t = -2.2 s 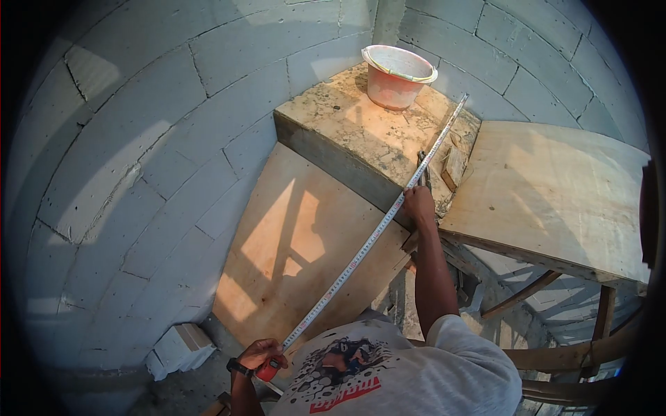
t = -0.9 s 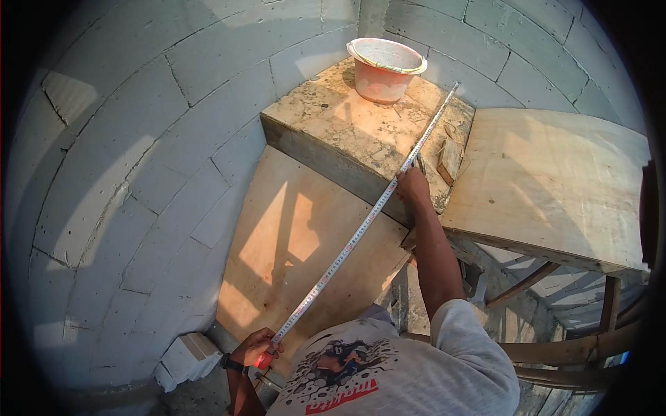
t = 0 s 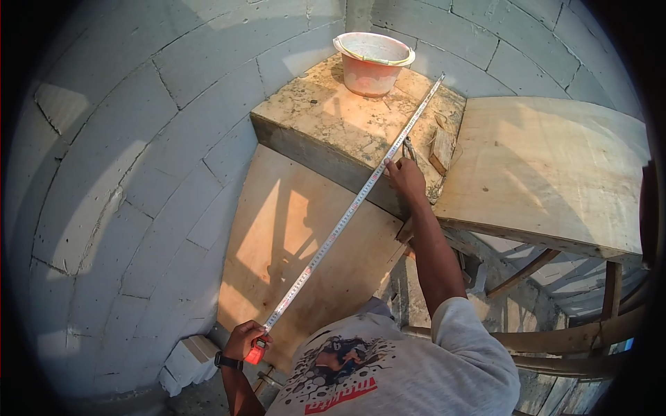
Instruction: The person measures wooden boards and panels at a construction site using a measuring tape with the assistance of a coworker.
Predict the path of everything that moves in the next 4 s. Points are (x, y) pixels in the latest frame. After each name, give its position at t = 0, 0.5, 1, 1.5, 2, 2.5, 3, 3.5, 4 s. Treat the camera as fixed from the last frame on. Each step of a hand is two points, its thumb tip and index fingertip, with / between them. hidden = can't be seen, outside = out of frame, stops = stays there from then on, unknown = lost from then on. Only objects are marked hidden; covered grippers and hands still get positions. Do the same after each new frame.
red tape measure: (255, 353) (249, 349) (258, 352) (261, 358) (267, 363) (270, 358) stops
dark metal pliers: (410, 153) (419, 163) (430, 163) (429, 164) (434, 172) stops
left hand: (261, 329)/(263, 331) (254, 327)/(257, 329) (263, 330)/(266, 331) (266, 336)/(269, 338) (273, 339)/(275, 343) (277, 335)/(280, 339) stops
right hand: (389, 165)/(397, 173) (420, 179)/(430, 170) (423, 181)/(433, 176) (425, 178)/(436, 169) (390, 163)/(398, 160) (405, 155)/(405, 158) stops

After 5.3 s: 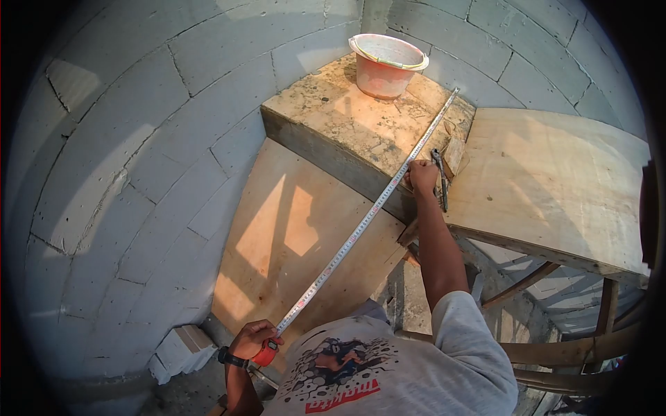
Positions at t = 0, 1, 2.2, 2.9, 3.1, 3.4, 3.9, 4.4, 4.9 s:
red tape measure: (266, 354) (269, 355) (263, 357) (261, 358) (264, 358) (266, 359) (267, 360) (275, 363) (281, 363)
left hand: (274, 330)/(277, 335) (276, 333)/(280, 338) (272, 334)/(274, 338) (271, 335)/(274, 339) (274, 336)/(278, 340) (275, 336)/(278, 340) (276, 337)/(280, 341) (282, 340)/(287, 345) (289, 343)/(293, 347)
right hand: (411, 161)/(412, 166) (412, 159)/(412, 165) (407, 190)/(408, 165) (403, 184)/(406, 165) stops

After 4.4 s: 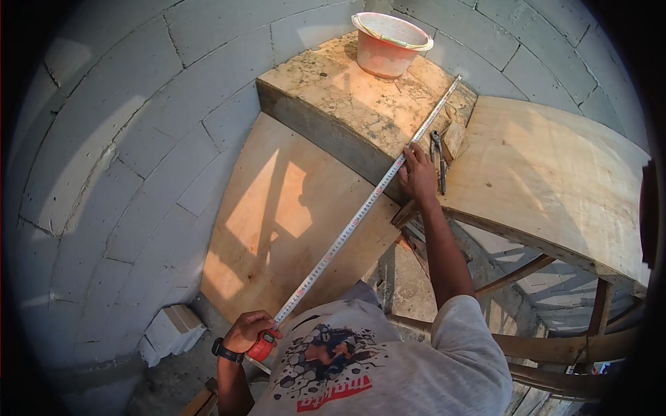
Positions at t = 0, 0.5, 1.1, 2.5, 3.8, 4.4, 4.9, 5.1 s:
red tape measure: (262, 346) (269, 347) (261, 348) (296, 295) (305, 292) (305, 287) stops
left hand: (270, 322)/(275, 327) (277, 325)/(281, 329) (268, 330)/(269, 334) (307, 287)/(304, 292) (318, 282)/(316, 285) (321, 277)/(315, 284) stops
right hand: (405, 166)/(407, 149) (405, 161)/(408, 150) (400, 162)/(404, 152) (385, 181)/(397, 149) (382, 182)/(383, 143) (383, 181)/(382, 145) (379, 181)/(371, 149) (372, 195)/(358, 173)

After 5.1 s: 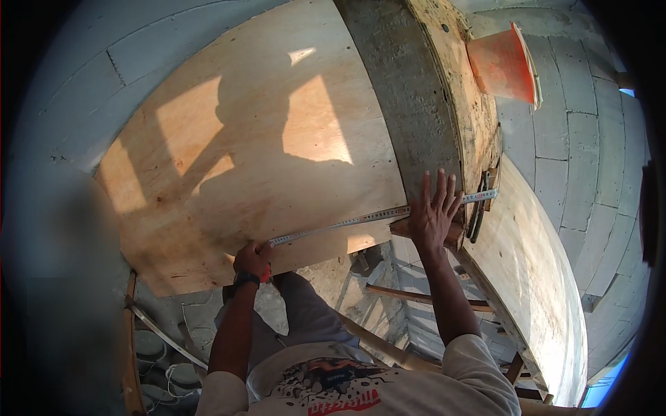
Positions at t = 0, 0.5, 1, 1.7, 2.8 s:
red tape measure: (264, 271) (265, 270) (264, 269) (264, 268) (172, 357)
left hand: (271, 246)/(259, 253) (272, 245)/(259, 254) (272, 245)/(259, 252) (271, 245)/(260, 251) (184, 347)/(177, 356)
right hand: (417, 201)/(429, 173) (400, 207)/(400, 197) (398, 200)/(401, 196) (373, 216)/(391, 197) (375, 226)/(385, 198)

